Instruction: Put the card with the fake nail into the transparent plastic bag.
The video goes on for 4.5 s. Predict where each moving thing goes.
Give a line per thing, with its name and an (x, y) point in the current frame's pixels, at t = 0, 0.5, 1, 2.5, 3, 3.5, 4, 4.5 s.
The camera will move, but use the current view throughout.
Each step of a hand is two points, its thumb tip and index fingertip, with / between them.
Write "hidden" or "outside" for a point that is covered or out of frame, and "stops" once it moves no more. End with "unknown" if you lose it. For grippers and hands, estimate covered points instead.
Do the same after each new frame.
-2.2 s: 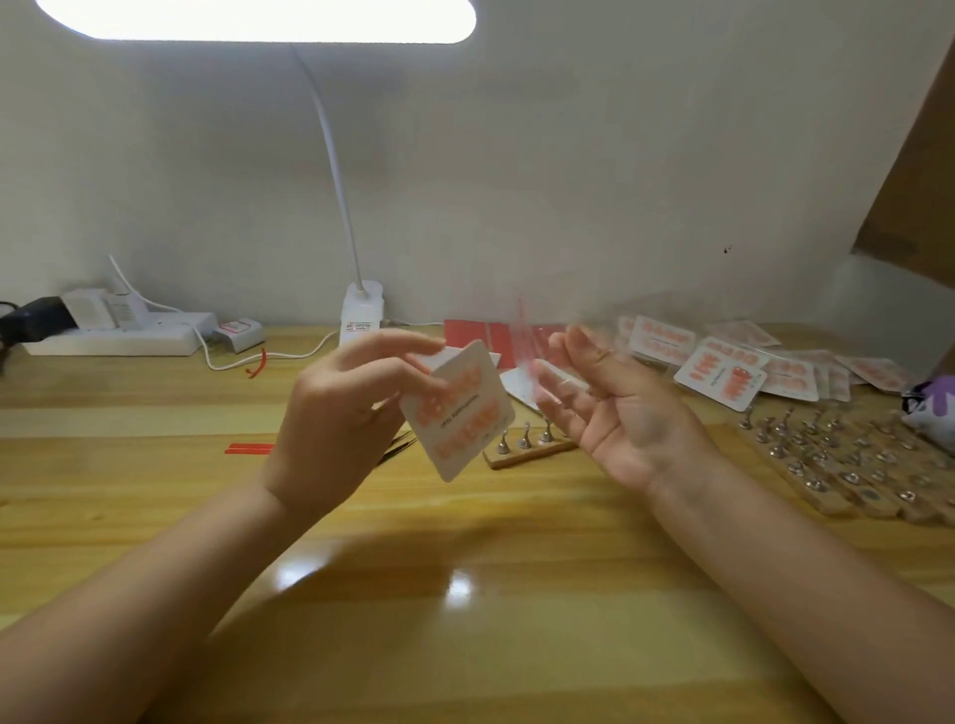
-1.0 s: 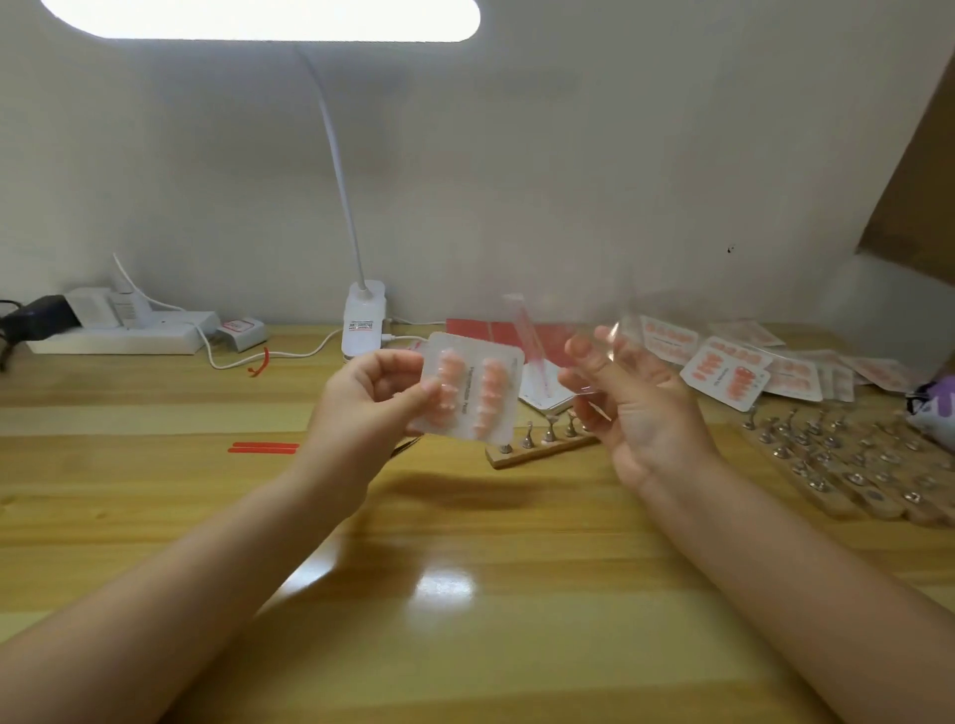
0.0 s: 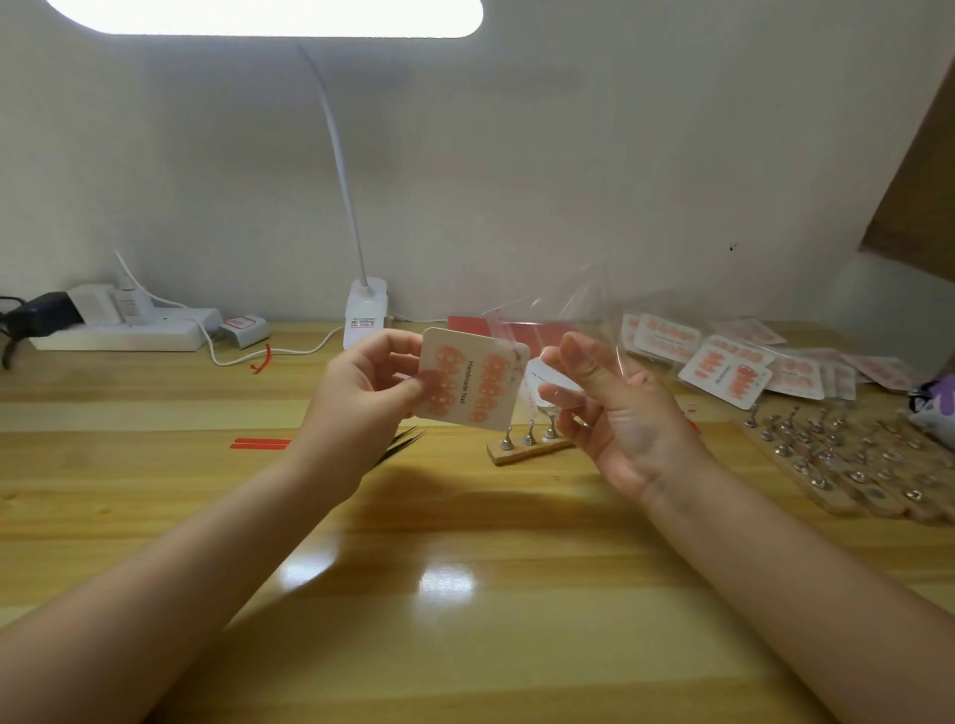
white card with pink fake nails: (470, 381) (458, 372) (489, 383) (479, 378) (494, 406) (515, 398) stops
transparent plastic bag: (555, 331) (553, 341) (541, 351) (467, 381) (482, 405) (503, 391) stops
left hand: (433, 379)/(440, 359) (425, 378)/(430, 361) (447, 395)/(450, 376) (461, 395)/(468, 383) (473, 412)/(471, 396) (486, 396)/(472, 384) (471, 397)/(475, 365) (470, 403)/(473, 380)
right hand: (564, 346)/(558, 330) (560, 353)/(563, 334) (549, 363)/(562, 341) (507, 385)/(521, 379) (495, 441)/(499, 399) (511, 411)/(497, 404) (524, 393)/(499, 413) (528, 389)/(499, 404)

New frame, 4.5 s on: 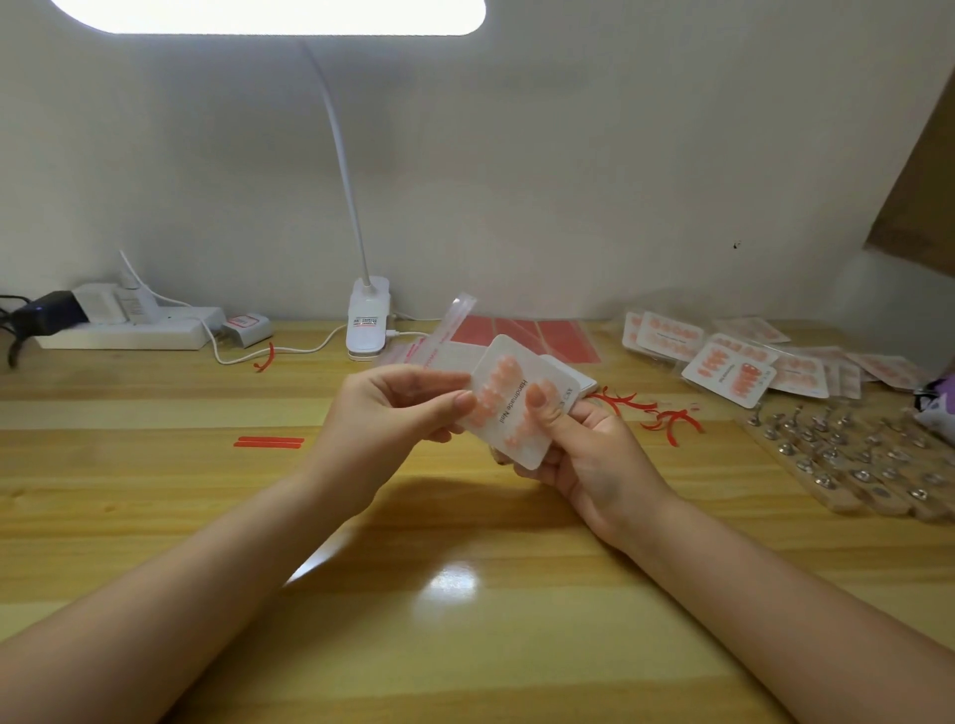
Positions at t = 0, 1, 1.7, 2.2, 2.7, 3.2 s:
white card with pink fake nails: (518, 400) (543, 330) (474, 491) (478, 477) (472, 499) (487, 514)
transparent plastic bag: (504, 391) (537, 342) (473, 483) (478, 469) (472, 491) (483, 505)
left hand: (473, 401)/(475, 378) (482, 360)/(465, 349) (487, 419)/(473, 356) (489, 381)/(483, 374) (481, 383)/(482, 389) (465, 372)/(469, 390)
right hand: (531, 388)/(502, 402) (532, 367)/(507, 363) (487, 407)/(480, 419) (497, 394)/(483, 393) (486, 399)/(478, 412) (486, 407)/(476, 414)

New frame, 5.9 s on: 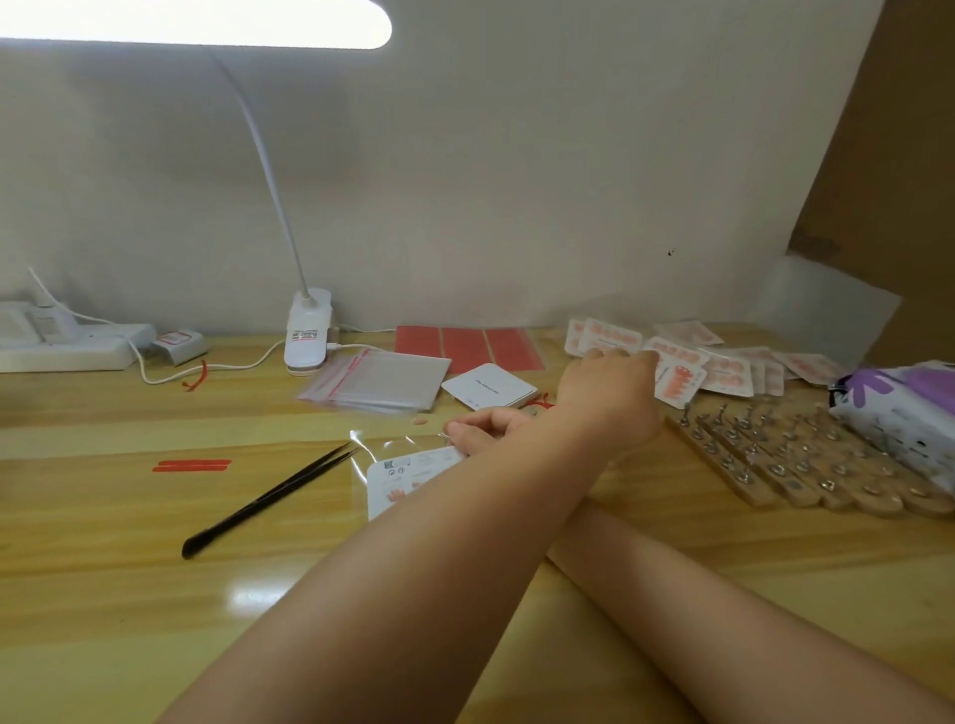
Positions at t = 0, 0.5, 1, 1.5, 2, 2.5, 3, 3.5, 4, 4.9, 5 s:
white card with pink fake nails: hidden (419, 487) (402, 466) (392, 464) (382, 467) (383, 462) (391, 451) (384, 444) (391, 440) (377, 500) (381, 501)
transparent plastic bag: hidden (419, 481) (400, 461) (392, 459) (382, 462) (383, 459) (391, 448) (384, 441) (391, 437) (378, 496) (381, 496)
left hand: (645, 390)/(643, 364) (412, 320)/(376, 259) (369, 387)/(371, 399) (365, 378)/(372, 388) (346, 380)/(363, 372) (345, 382)/(366, 373) (338, 374)/(359, 363) (333, 366)/(354, 350) (331, 363)/(356, 351) (413, 452)/(401, 411) (408, 448)/(399, 403)

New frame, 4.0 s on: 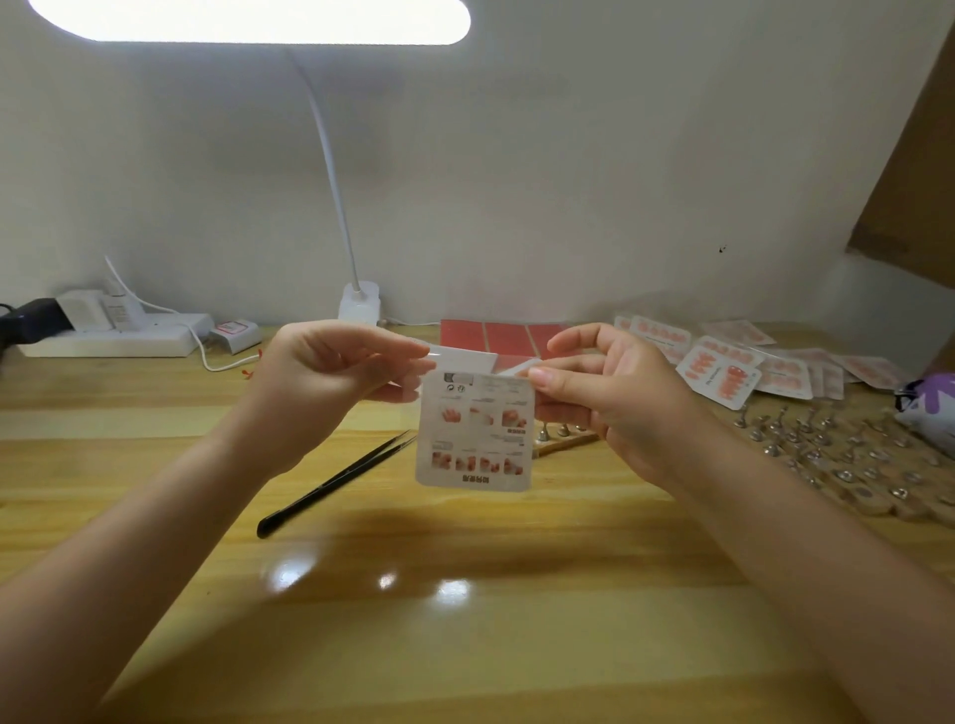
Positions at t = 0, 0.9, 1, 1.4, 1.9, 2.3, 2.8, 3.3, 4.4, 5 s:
white card with pink fake nails: (476, 431) (466, 489) (470, 490) (488, 440) (502, 365) (502, 334) (504, 332) (681, 321) (669, 356) (669, 356)
transparent plastic bag: (476, 428) (466, 484) (470, 485) (488, 435) (502, 365) (502, 332) (504, 331) (681, 321) (669, 356) (669, 356)
wooden nail stand with metal pegs: (554, 442) (554, 442) (554, 442) (554, 442) (554, 442) (554, 442) (554, 442) (554, 442) (566, 446) (794, 466)
left hand: (403, 355)/(426, 343) (479, 444)/(467, 404) (478, 439)/(464, 396) (427, 401)/(425, 367) (456, 379)/(461, 383) (464, 385)/(458, 377) (453, 372)/(450, 382) (465, 439)/(474, 445) (455, 424)/(480, 443) (471, 418)/(479, 436)
right hand: (528, 376)/(546, 351) (474, 421)/(499, 364) (485, 417)/(507, 363) (522, 382)/(542, 334) (540, 346)/(509, 382) (535, 376)/(525, 366) (535, 375)/(536, 371) (679, 339)/(686, 339) (565, 459)/(553, 394) (756, 475)/(798, 445)

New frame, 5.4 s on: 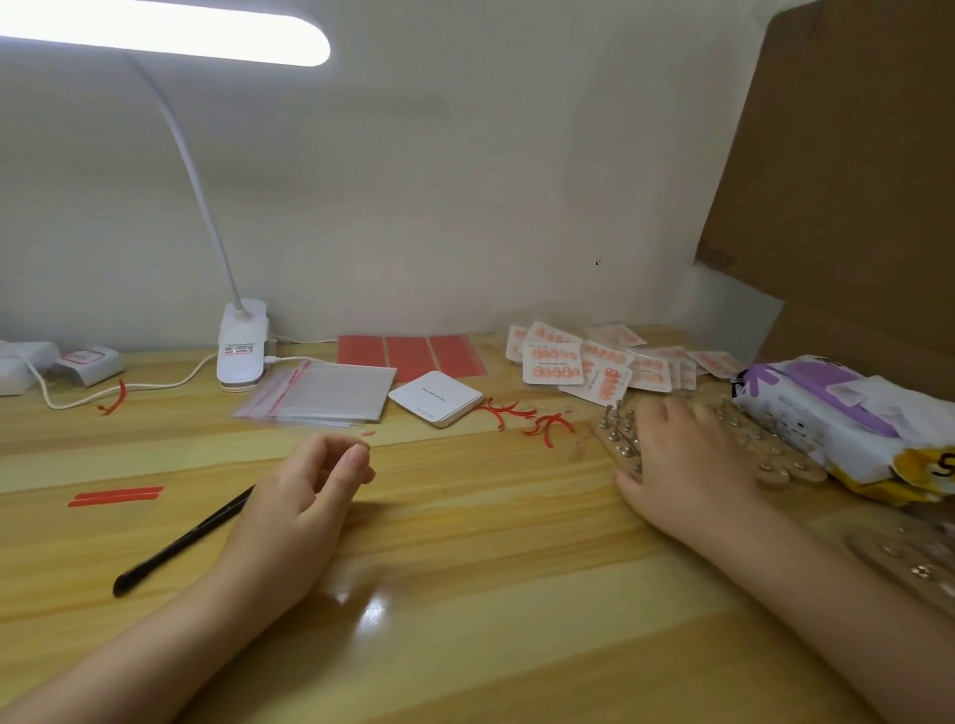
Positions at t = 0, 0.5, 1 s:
left hand: (362, 448)/(372, 454) (369, 457)/(377, 456) (371, 465)/(378, 457)
right hand: (613, 456)/(637, 424) (580, 406)/(573, 424) (538, 416)/(512, 410)

